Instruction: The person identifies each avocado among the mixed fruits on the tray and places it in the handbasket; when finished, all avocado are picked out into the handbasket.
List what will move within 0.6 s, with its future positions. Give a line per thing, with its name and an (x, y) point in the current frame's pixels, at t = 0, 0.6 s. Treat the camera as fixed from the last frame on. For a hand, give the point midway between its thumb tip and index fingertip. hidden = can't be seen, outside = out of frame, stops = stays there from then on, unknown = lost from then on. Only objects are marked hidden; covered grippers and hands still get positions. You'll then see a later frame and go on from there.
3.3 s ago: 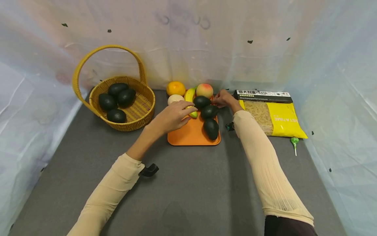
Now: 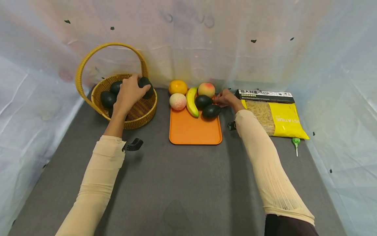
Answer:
dark green avocado: (144, 88) (145, 96)
left hand: (143, 80) (143, 91)

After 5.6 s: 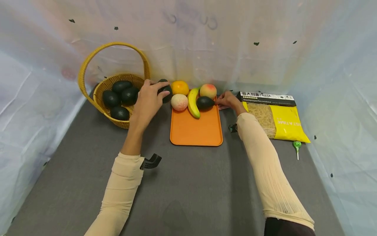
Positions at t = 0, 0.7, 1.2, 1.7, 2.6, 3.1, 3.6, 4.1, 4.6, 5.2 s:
dark green avocado: (164, 91) (134, 104) (138, 109) stops
dark green avocado: (205, 103) (205, 103) (205, 103) (205, 103) (205, 103) (205, 103) (205, 103) (207, 104) (208, 101) (201, 82)
left hand: (166, 87) (135, 99) (134, 105) (139, 107) (150, 97) (185, 91) (206, 100) (208, 104) (206, 103) (202, 84)

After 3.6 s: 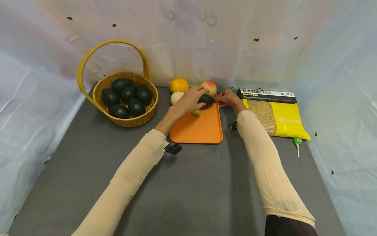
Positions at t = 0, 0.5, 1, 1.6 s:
dark green avocado: (206, 100) (206, 101) (208, 99) (200, 80)
left hand: (205, 98) (208, 102) (206, 100) (202, 82)

